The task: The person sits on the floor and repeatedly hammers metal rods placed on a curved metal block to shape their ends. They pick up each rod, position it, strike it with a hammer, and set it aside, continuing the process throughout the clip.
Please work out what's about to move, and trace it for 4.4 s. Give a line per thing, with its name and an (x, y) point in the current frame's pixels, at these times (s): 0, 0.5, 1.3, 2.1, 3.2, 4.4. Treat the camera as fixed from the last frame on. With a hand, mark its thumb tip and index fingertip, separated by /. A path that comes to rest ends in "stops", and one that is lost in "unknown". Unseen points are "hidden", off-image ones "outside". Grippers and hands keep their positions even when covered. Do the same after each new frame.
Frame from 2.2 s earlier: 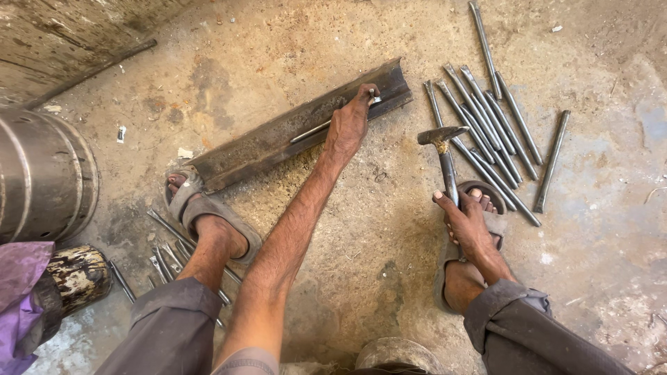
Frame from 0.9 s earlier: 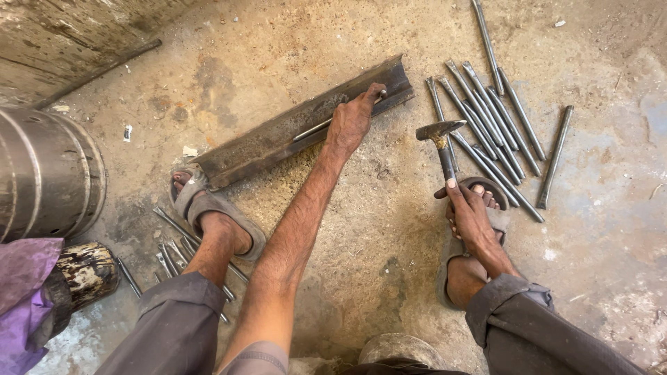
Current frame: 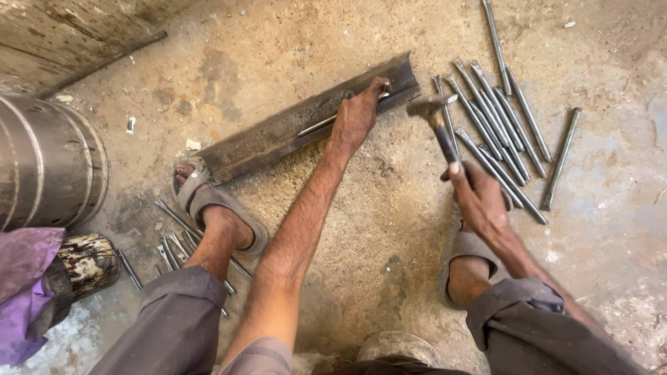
hammer: (446, 143) (427, 102) (427, 89) (460, 72) (509, 185) (531, 162)
small metal punch: (385, 87) (386, 84) (386, 83) (387, 83) (343, 90) (97, 170)
steel rod with flattened end: (503, 178) (503, 178) (503, 178) (503, 178) (503, 178) (490, 160)
left hand: (368, 91)/(386, 71) (373, 91)/(384, 70) (370, 90)/(384, 77) (372, 88)/(383, 72) (334, 115)/(329, 89) (124, 164)/(115, 149)
right hand: (454, 169)/(449, 180) (442, 122)/(451, 137) (439, 114)/(445, 125) (450, 109)/(454, 118) (513, 207)/(502, 227) (518, 197)/(531, 189)

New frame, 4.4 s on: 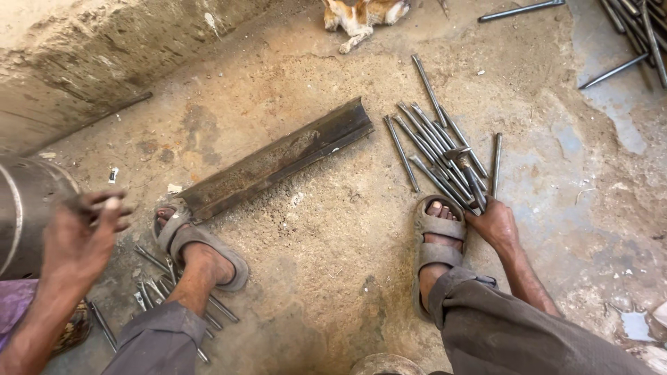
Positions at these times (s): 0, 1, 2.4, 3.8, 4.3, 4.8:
hammer: (472, 183) (450, 163) (407, 189) (407, 192) stops
small metal punch: (92, 208) (389, 163) (314, 137) (335, 117) (337, 119) (339, 121)
steel rod with flattened end: (440, 184) (430, 173) (316, 147) stops
left hand: (118, 202)/(109, 191) (410, 176)/(401, 170) (305, 156)/(310, 134) (338, 123)/(342, 118) (339, 123)/(333, 102) (339, 125)/(339, 113)
right hand: (467, 214)/(477, 206) (436, 191)/(440, 194) (404, 216)/(413, 223) stops

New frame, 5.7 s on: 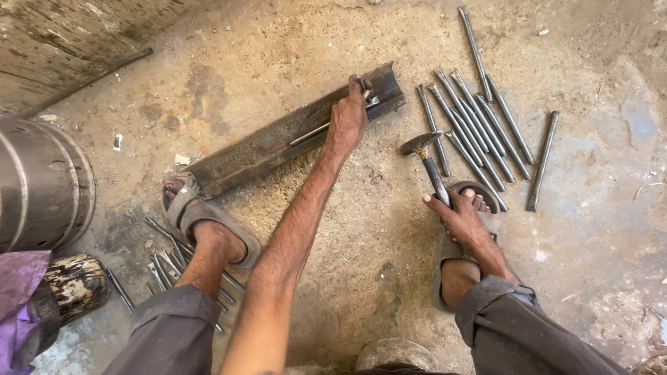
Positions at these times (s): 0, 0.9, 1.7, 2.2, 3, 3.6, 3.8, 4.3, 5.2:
hammer: (435, 177) (438, 75) (413, 76) (441, 68) (442, 62) (410, 95) (457, 117) (470, 205) (459, 191)
small metal punch: (362, 85) (372, 87) (374, 86) (375, 86) (375, 85) (372, 88) (343, 88) (338, 106) (117, 165)
steel rod with flattened end: (333, 123) (335, 122) (335, 120) (335, 120) (334, 119) (333, 120) (332, 121) (335, 121) (166, 159)
left hand: (363, 93)/(356, 70) (363, 99)/(363, 72) (364, 97)/(365, 72) (366, 97)/(365, 75) (366, 95)/(366, 73) (363, 96)/(361, 78) (348, 97)/(346, 89) (335, 126)/(323, 104) (156, 188)/(132, 181)
right hand: (429, 199)/(438, 204) (456, 121)/(449, 133) (427, 116)/(433, 124) (433, 111)/(435, 107) (430, 105)/(433, 107) (417, 129)/(426, 141) (467, 149)/(465, 166) (480, 225)/(482, 229) (464, 205)/(466, 204)

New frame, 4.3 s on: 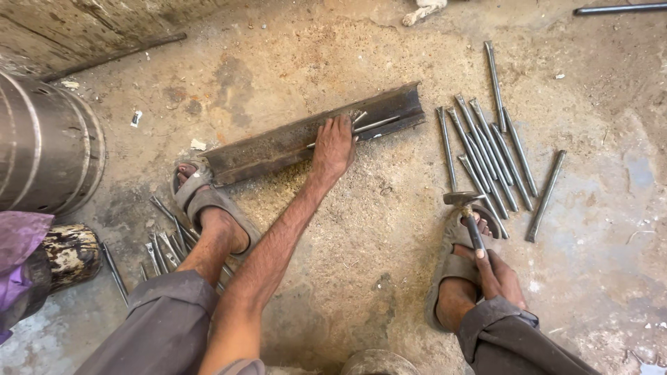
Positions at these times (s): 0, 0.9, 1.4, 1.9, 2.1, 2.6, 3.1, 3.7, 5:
hammer: (473, 229) (462, 215) (463, 209) (460, 212) (465, 219) (467, 159) (461, 158) (456, 153) (452, 199)
small metal punch: (359, 118) (150, 142) (122, 199) (113, 196) (109, 194) (380, 150) (414, 167) (394, 135) (354, 117)
steel rod with flattened end: (353, 131) (198, 143) (158, 186) hidden hidden hidden hidden hidden hidden
steel rod with flattened end: (447, 150) (447, 150) (447, 150) (447, 150) (447, 150) (451, 150) (447, 151) (414, 147) (360, 128)
left hand: (352, 136)/(344, 114) (183, 170)/(161, 159) (158, 212)/(139, 208) (177, 239)/(165, 249) (147, 193)/(127, 194) (384, 172)/(374, 156) (415, 186)/(407, 178) (422, 154)/(403, 148) (353, 135)/(355, 113)
right hand: (481, 250)/(481, 254) (466, 230)/(467, 229) (459, 207)/(464, 206) (469, 228)/(471, 224) (474, 242)/(469, 240) (449, 184)/(463, 188) (448, 184)/(462, 184) (426, 180)/(430, 183) (441, 222)/(447, 231)

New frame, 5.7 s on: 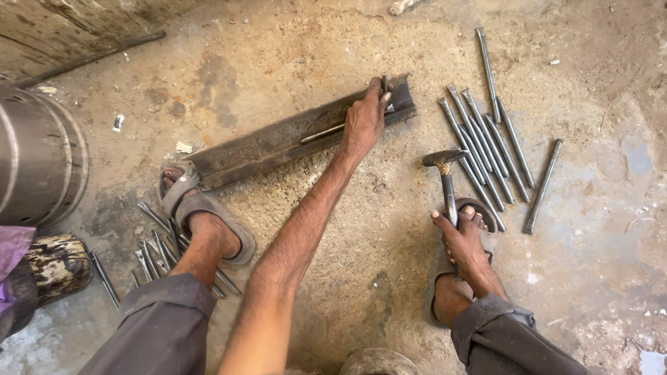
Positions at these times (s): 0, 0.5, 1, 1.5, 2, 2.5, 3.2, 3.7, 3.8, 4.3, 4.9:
hammer: (448, 193) (447, 194) (447, 179) (447, 69) (436, 86) (423, 89) (434, 93) (437, 83) (461, 68) (484, 163) (467, 220)
small metal punch: (384, 85) (383, 92) (387, 92) (393, 89) (394, 90) (395, 88) (394, 91) (394, 92) (395, 92) (351, 94) (346, 108)
left hand: (383, 96)/(381, 81) (380, 103)/(385, 86) (377, 102)/(379, 85) (382, 101)/(386, 76) (382, 101)/(387, 73) (381, 101)/(387, 78) (381, 105)/(386, 79) (383, 102)/(387, 73) (383, 104)/(385, 76) (355, 102)/(352, 94) (341, 136)/(331, 106)
right hand: (436, 216)/(441, 227) (436, 218)/(441, 226) (451, 200)/(442, 209) (451, 104)/(450, 110) (452, 113)/(451, 124) (447, 107)/(450, 128) (452, 110)/(458, 124) (448, 112)/(450, 138) (456, 108)/(453, 135) (495, 191)/(480, 212) (478, 242)/(469, 249)

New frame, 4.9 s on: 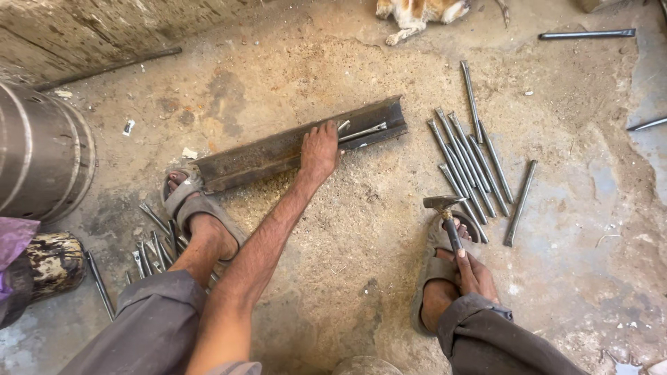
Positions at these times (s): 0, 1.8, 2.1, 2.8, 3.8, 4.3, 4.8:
hammer: (452, 233) (432, 213) (423, 227) (430, 236) (430, 236) (425, 232) (430, 229)
small metal punch: (343, 126) hidden (87, 135) (306, 175) (345, 118) (376, 113) (383, 112)
steel rod with flattened end: (463, 203) (463, 203) (463, 203) (464, 180) (356, 128) (353, 136) (351, 139)
left hand: (338, 152)/(330, 123) (141, 194)/(149, 192) (116, 155)/(136, 155) (306, 191)/(298, 192) (346, 124)/(345, 114) (376, 121)/(383, 110) (379, 120)/(379, 106)
right hand: (462, 253)/(455, 261) (442, 235)/(460, 226) (436, 244)/(454, 224) (468, 194)/(477, 194) (372, 142)/(376, 148) (425, 238)/(442, 229) (442, 241)/(454, 228)

